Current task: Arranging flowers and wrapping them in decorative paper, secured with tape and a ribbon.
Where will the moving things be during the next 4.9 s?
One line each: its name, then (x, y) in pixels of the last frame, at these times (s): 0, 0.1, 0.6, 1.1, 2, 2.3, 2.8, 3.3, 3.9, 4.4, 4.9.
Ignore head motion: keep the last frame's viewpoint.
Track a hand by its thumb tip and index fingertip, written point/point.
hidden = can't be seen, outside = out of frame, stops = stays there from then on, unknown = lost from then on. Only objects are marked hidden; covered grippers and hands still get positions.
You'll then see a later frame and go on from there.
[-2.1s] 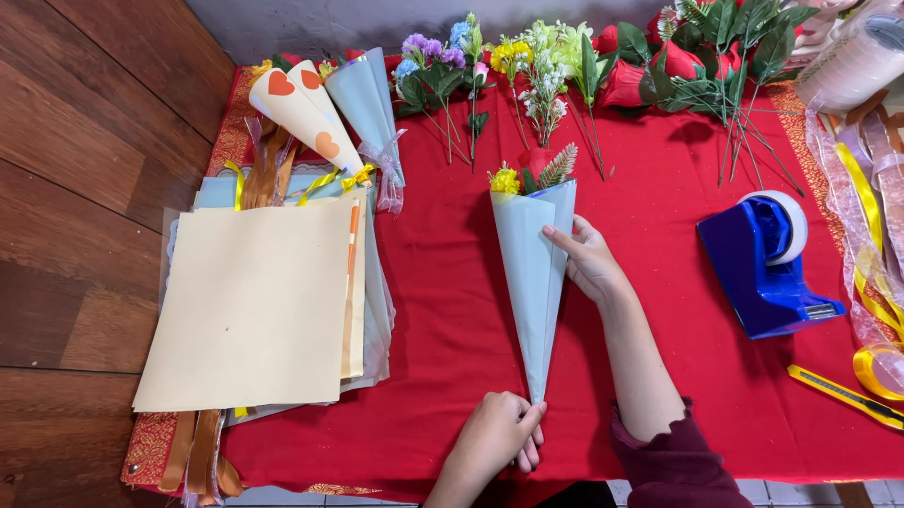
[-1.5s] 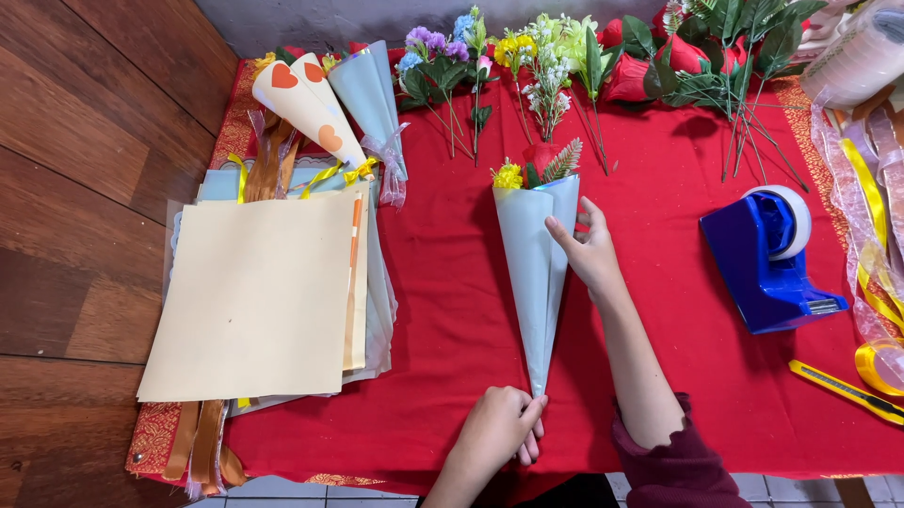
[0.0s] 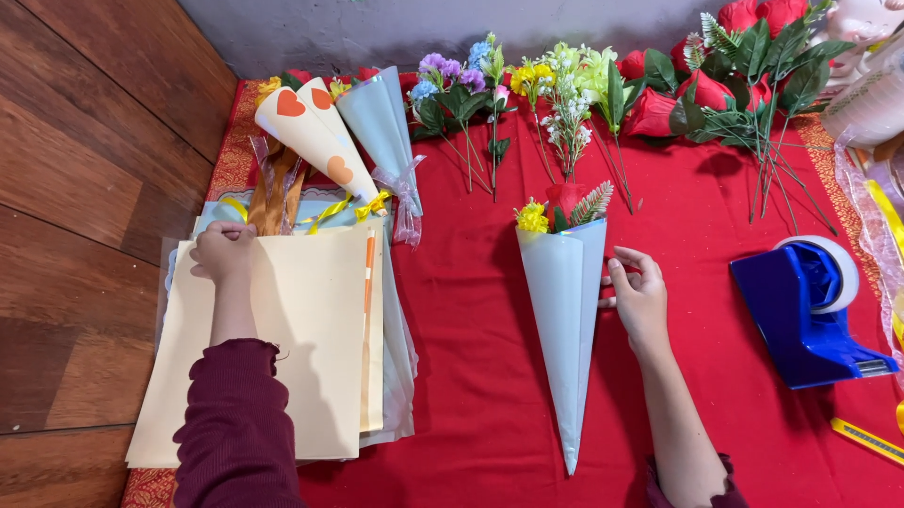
orange satin ribbon: hidden (242, 213) (181, 160) (211, 196) (164, 166) (416, 274) outside outside outside outside outside
yellow satin ribbon: (234, 206) (222, 204) (133, 154) (168, 191) (211, 199) stops
left hand: (254, 231)/(243, 233) (235, 221)/(232, 223) (138, 182)/(130, 164) (205, 208)/(202, 207) (83, 63)/(100, 40) (422, 373)/(459, 279) outside outside outside outside (499, 507)/(506, 507)
right hand: (614, 261)/(614, 252) (613, 261)/(613, 252) (612, 259)/(609, 251) (611, 259)/(607, 253) (615, 261)/(616, 251) (631, 258)/(644, 245) (658, 334)/(637, 318) outside (807, 472)/(817, 465) outside outside

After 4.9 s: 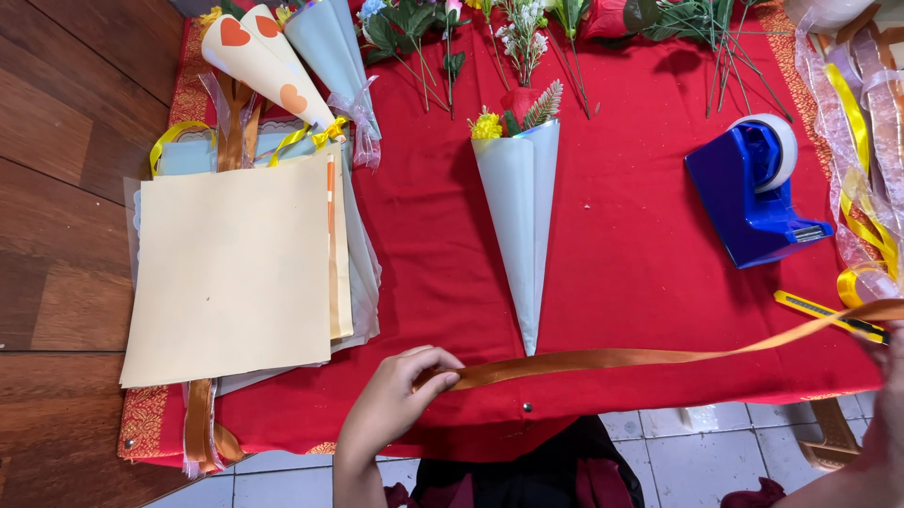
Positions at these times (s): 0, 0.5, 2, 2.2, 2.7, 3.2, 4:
orange satin ribbon: (678, 357) (711, 322) (713, 325) (711, 330) (715, 330) (698, 327) (649, 310)
left hand: (455, 374)/(463, 376) (573, 392)/(570, 394) (538, 350)/(509, 304) (547, 351)/(517, 305) (519, 318)/(500, 283) (490, 300)/(493, 286) (417, 295)/(404, 271)
right hand: (899, 329)/(887, 311) (581, 393)/(565, 372) (563, 325)/(560, 322) (554, 294)/(528, 310) (542, 305)/(541, 282) (594, 307)/(581, 291) (760, 315)/(754, 301)

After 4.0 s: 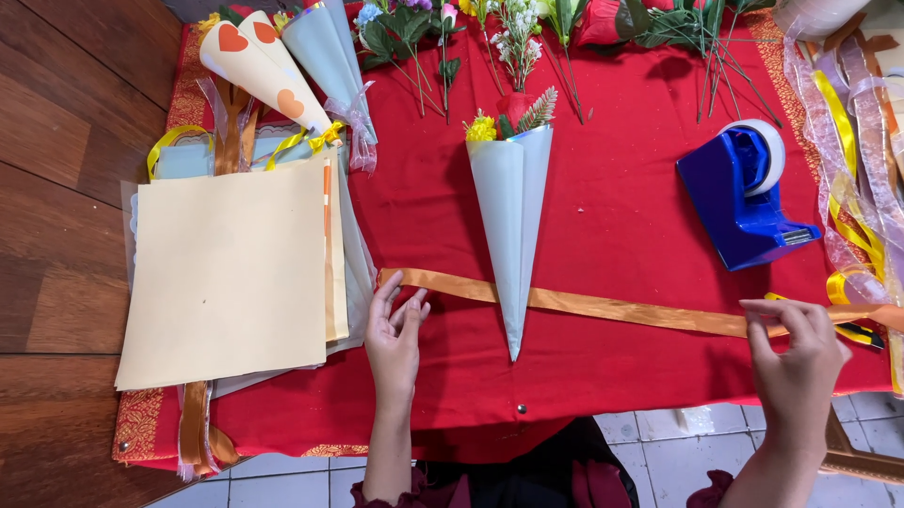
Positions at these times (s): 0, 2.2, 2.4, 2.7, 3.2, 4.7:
orange satin ribbon: (643, 315) (609, 307) stops
left hand: (414, 300)/(401, 276) (377, 185)/(393, 172) (383, 188)/(386, 158) (690, 453)/(648, 423) outside (451, 288)/(429, 262)

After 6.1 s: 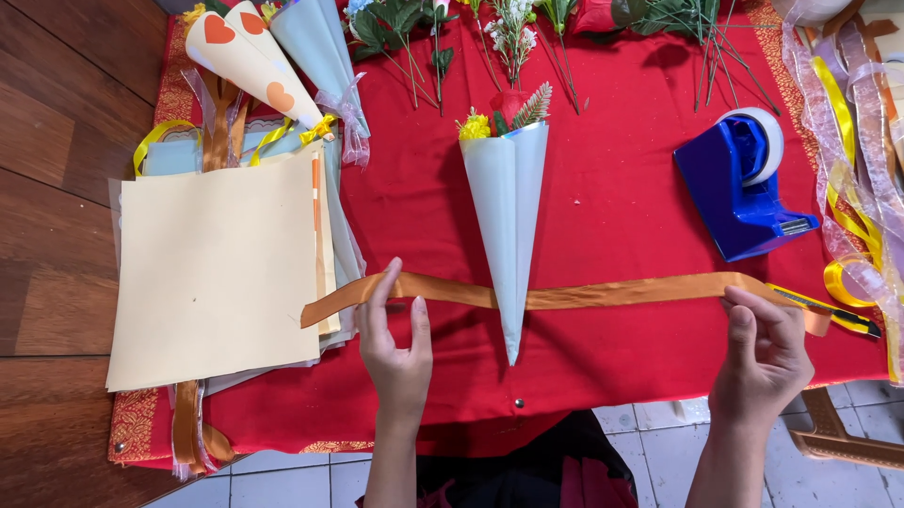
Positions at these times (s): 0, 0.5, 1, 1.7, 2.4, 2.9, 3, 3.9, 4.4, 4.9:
orange satin ribbon: (579, 296) (547, 293) (552, 283) (500, 274) (499, 269) (504, 272) (501, 273) (514, 300) (513, 305) (523, 319)
left hand: (417, 302)/(398, 268) (449, 283)/(454, 265) (516, 246)/(546, 242) (523, 264)/(538, 284) (536, 265)/(531, 282) (552, 296)/(552, 290) (552, 291)/(554, 283) (428, 301)/(438, 297) (394, 317)/(399, 295) (383, 328)/(379, 304)
right hand: (741, 303)/(739, 293) (679, 297)/(670, 268) (598, 258)/(622, 222) (551, 252)/(529, 235) (521, 316)/(529, 312) (537, 296)/(516, 263) (539, 289)/(516, 256) (631, 289)/(633, 257) (650, 282)/(652, 268) (660, 290)/(659, 283)

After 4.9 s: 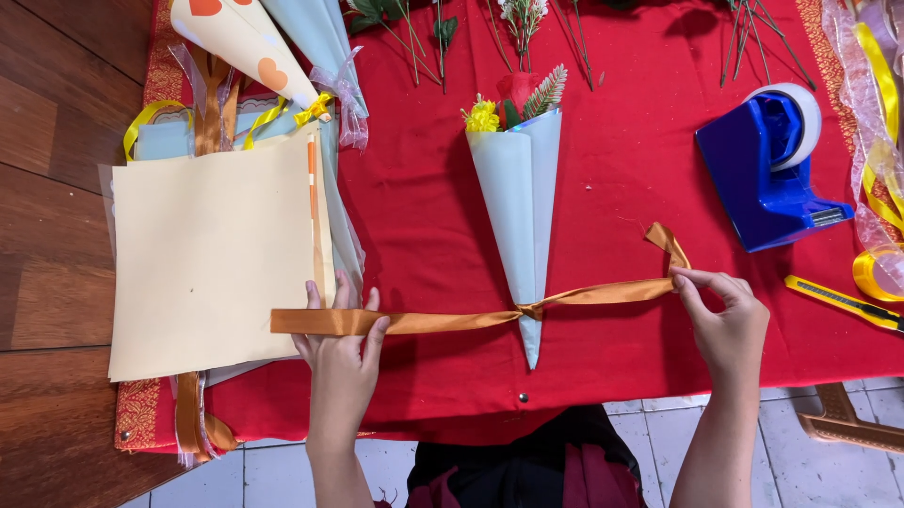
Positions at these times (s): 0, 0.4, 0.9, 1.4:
left hand: (382, 321)/(378, 295) (423, 322)/(423, 315) (529, 322)/(518, 312) (523, 331)/(518, 331)
right hand: (676, 281)/(675, 273) (616, 303)/(607, 283) (548, 316)/(542, 299) (566, 306)/(557, 310)

